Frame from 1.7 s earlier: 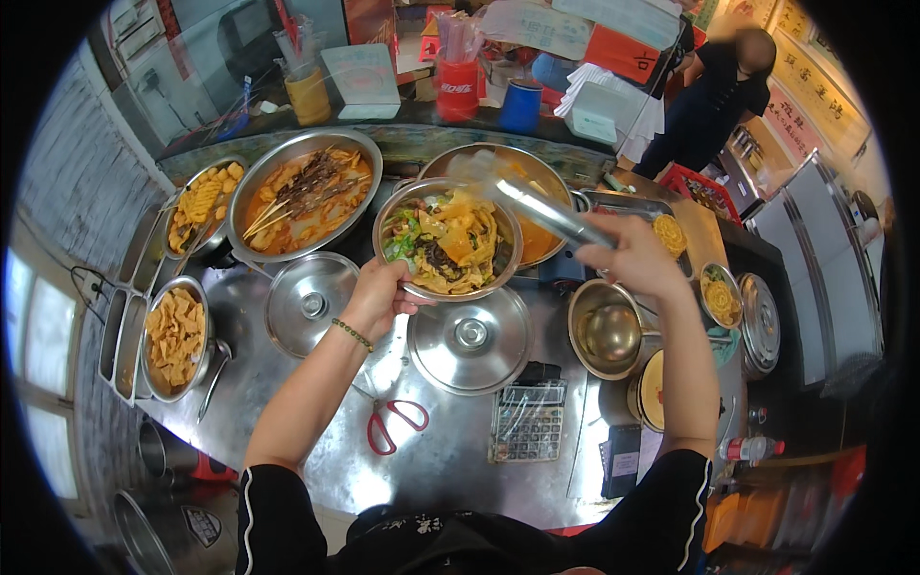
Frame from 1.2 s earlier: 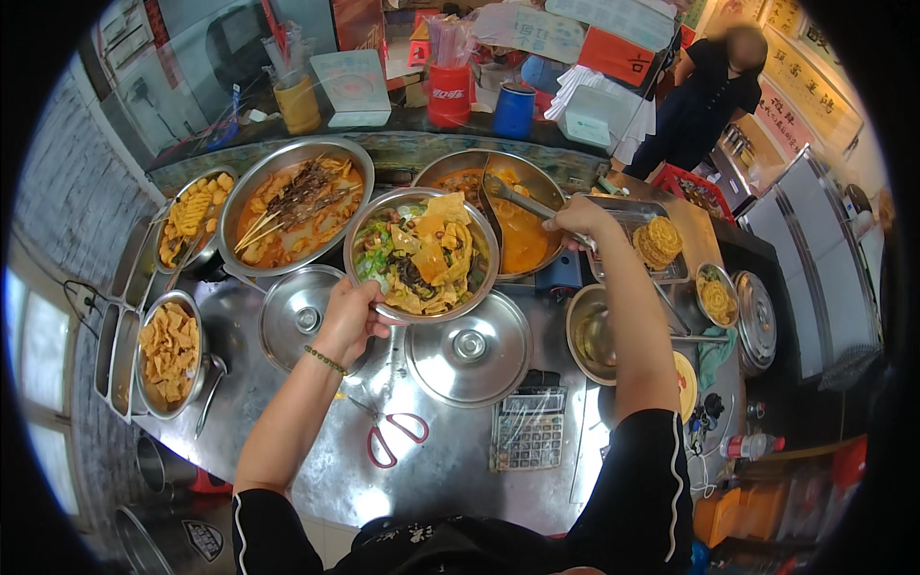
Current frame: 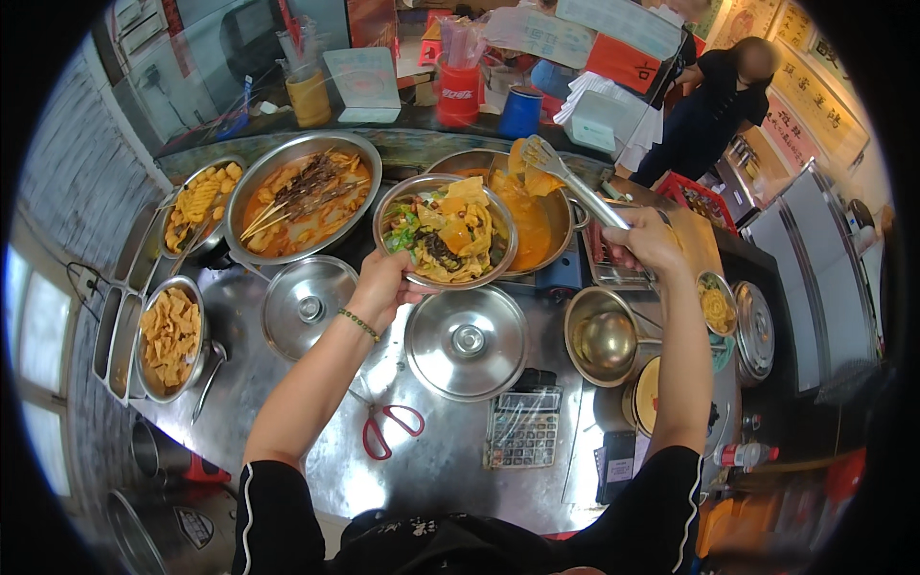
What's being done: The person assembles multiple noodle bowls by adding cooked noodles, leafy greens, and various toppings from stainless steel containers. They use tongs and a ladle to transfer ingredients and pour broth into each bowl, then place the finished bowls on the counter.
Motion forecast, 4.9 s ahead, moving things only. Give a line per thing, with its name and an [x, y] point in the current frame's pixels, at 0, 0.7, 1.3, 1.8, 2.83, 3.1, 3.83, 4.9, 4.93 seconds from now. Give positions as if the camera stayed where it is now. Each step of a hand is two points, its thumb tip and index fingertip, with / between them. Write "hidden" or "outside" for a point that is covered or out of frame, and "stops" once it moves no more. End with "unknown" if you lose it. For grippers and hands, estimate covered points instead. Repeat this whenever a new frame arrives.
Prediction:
steel bowl of tofu skin and greens: [444, 233] [454, 241] [436, 251] [379, 313] [246, 497] [353, 537] outside [807, 453] [808, 445]
steel serving tongs: [575, 184] [536, 224] [519, 257] [503, 296] [153, 402] hidden hidden hidden hidden
bunch of cooked tofu skin sheets: [533, 172] [468, 222] [443, 238] [375, 304] [244, 492] [353, 536] outside [808, 451] [810, 442]
left hand: [409, 259]/[414, 255] [415, 270]/[419, 269] [398, 283]/[403, 284] [344, 352]/[353, 336] [227, 514]/[230, 494] [294, 541]/[303, 523] outside [790, 472]/[787, 460] [791, 465]/[788, 453]
right hand: [608, 235]/[604, 234] [585, 275]/[578, 240] [582, 305]/[577, 266] [564, 345]/[561, 286] [233, 424]/[242, 402] outside outside [766, 556]/[764, 555] [766, 549]/[765, 548]

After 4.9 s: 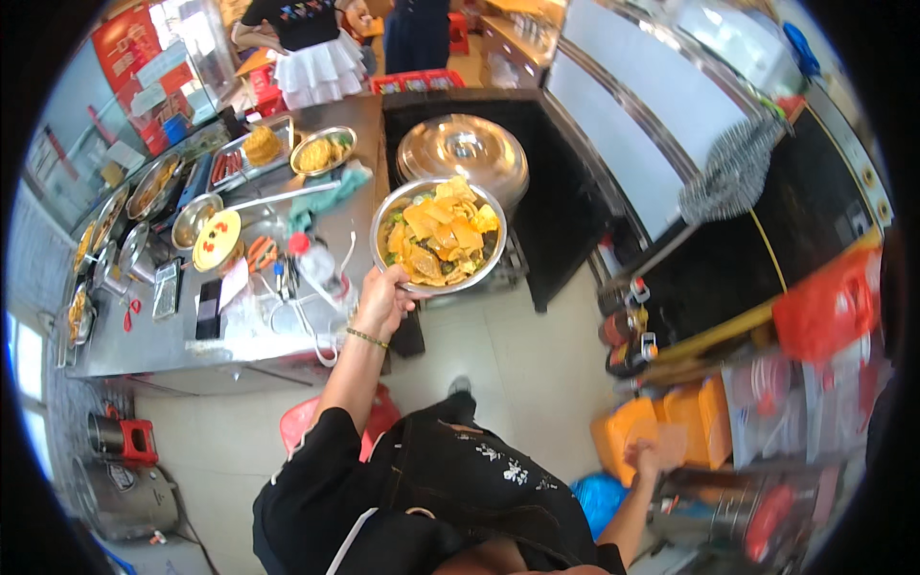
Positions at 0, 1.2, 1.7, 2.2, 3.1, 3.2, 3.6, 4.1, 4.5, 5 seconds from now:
steel bowl of tofu skin and greens: [438, 236] [358, 120] [351, 118] stops
large steel stockpot lid: [461, 152] [461, 152] [460, 184] [522, 142] [537, 127] stops
long steel ladle: [262, 200] [262, 200] [262, 200] [262, 200] [248, 208] [246, 213] [236, 214] [392, 103] [490, 163] [494, 173]
bunch of cooked tofu skin sheets: [437, 230] [357, 116] [349, 115] stops
left hand: [404, 274]/[409, 261] [361, 141]/[361, 142] [393, 169]/[396, 170] [400, 284]/[401, 286] [396, 339]/[394, 340] [392, 357]/[390, 358] [385, 378]/[381, 378] [371, 298]/[368, 295] [344, 234]/[339, 238] [343, 235]/[338, 240]
right hand: [638, 452]/[634, 450] [487, 174]/[486, 170] [461, 176]/[458, 165] [518, 134]/[518, 124] [303, 210]/[300, 208] [297, 214]/[295, 212] [281, 209]/[282, 205] [469, 149]/[465, 148] [524, 199]/[527, 202] [520, 211]/[523, 211]

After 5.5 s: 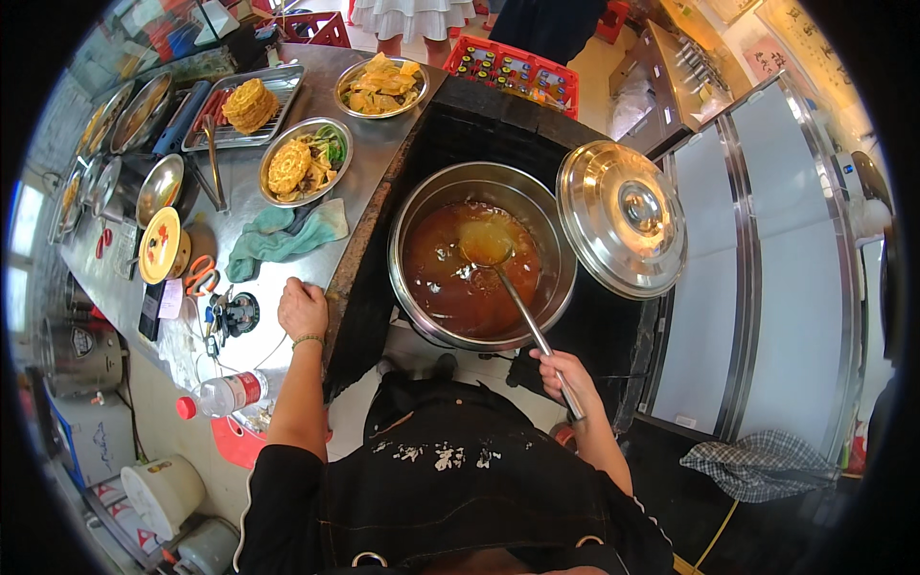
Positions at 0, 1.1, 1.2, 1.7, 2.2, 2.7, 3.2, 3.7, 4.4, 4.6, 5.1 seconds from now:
long steel ladle: [520, 306] [462, 142] [447, 129] [431, 96] [505, 212] [516, 291] [525, 301] [529, 256] [441, 108] [435, 100] [447, 111]
right hand: [545, 354]/[534, 353] [536, 189]/[516, 196] [512, 161]/[497, 171] [469, 137]/[478, 146] [574, 301]/[568, 292] [525, 317]/[526, 323] [560, 351]/[548, 347] [593, 315]/[572, 313] [488, 136]/[482, 145] [474, 133]/[480, 142] [490, 165]/[494, 163]

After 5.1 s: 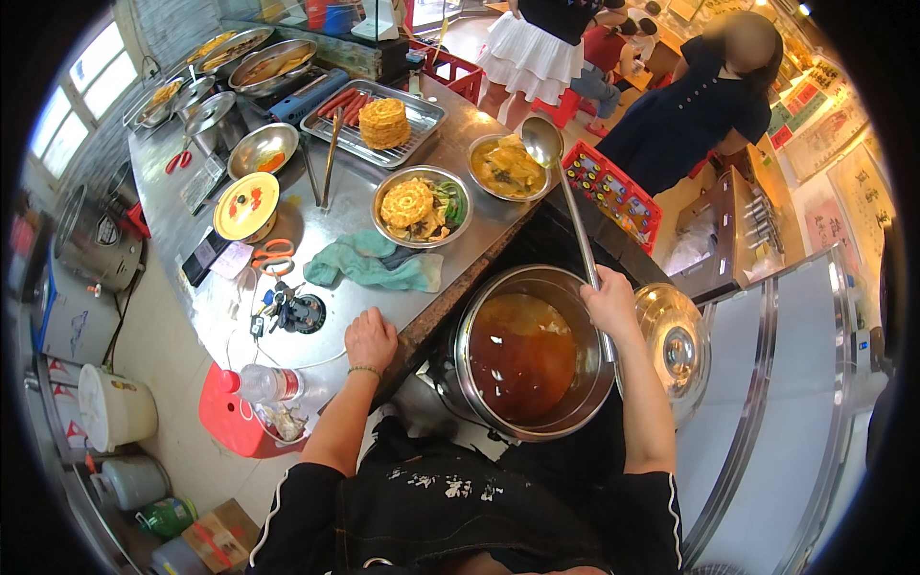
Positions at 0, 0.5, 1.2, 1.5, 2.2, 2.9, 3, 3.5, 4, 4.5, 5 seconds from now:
long steel ladle: [578, 230] [575, 247] [367, 243] [356, 224] [270, 238] [270, 238] [266, 236] [270, 238] [281, 239] stops
yellow enamel lid with red flowers: [246, 206] [246, 206] [248, 206] [255, 207] [227, 311] stops
left hand: [387, 321]/[379, 319] [373, 435]/[375, 426] [238, 216]/[235, 205] [250, 201]/[251, 197] [217, 303]/[215, 304] [240, 234]/[241, 236] stops
right hand: [586, 285]/[589, 283] [579, 301]/[576, 293] [420, 323]/[407, 308] [402, 304]/[393, 289] [320, 288]/[318, 281] [309, 274]/[317, 270] [305, 271]/[312, 272] [314, 279]/[318, 278] [322, 283]/[318, 277] stops

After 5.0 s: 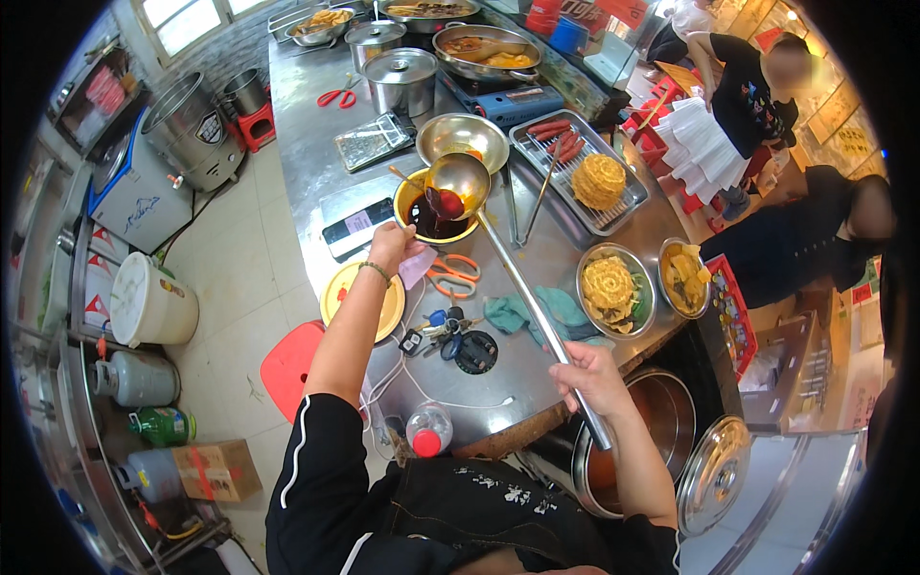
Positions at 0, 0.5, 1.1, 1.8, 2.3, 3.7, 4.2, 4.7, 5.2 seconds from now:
long steel ladle: [522, 287] [534, 290] [618, 330] [660, 383] [672, 384] [529, 287] [580, 306] [724, 374] [732, 365]
left hand: [414, 226]/[412, 228] [413, 226]/[412, 227] [410, 222]/[409, 224] [409, 220]/[412, 222] [409, 220]/[409, 222] [416, 224]/[414, 225] [412, 221]/[412, 223] [400, 226]/[396, 234] [371, 283]/[366, 289]
right hand: [553, 370]/[546, 358] [564, 366]/[556, 353] [652, 420]/[636, 400] [649, 488]/[668, 456] [660, 480]/[661, 456] [560, 363]/[558, 361] [613, 379]/[592, 362] [702, 432]/[702, 421] [704, 418]/[704, 410]

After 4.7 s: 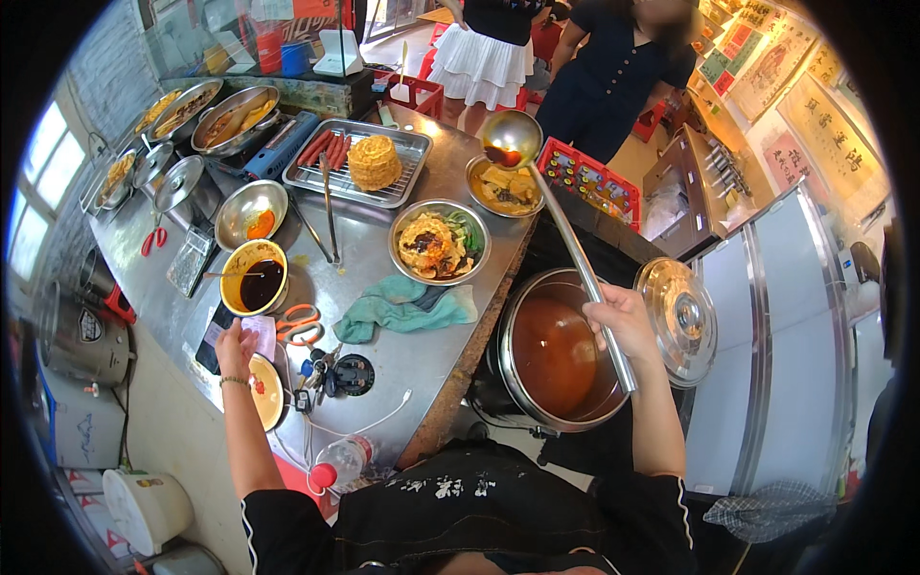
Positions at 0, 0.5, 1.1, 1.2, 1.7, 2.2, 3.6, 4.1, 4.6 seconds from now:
long steel ladle: [569, 241] [583, 226] [565, 242] [566, 240] [551, 295] [538, 326] [580, 379] [604, 395] [628, 376]
yellow enamel lid with red flowers: [259, 391] [252, 393] [254, 390] [255, 392] [253, 393] [236, 378] [268, 276] stops
left hand: [237, 317]/[241, 324] [246, 375]/[247, 382] [265, 378]/[259, 381] [265, 379]/[259, 380] [266, 384]/[257, 379] [234, 376]/[233, 376] [218, 431]/[211, 410] [424, 347]/[414, 348] [424, 338]/[415, 341]
right hand: [588, 307]/[581, 297] [591, 290]/[588, 283] [575, 305]/[571, 289] [572, 305]/[567, 292] [610, 383]/[590, 366] [590, 413]/[572, 397] [578, 399]/[579, 404] [625, 434]/[613, 431] [658, 427]/[643, 420]

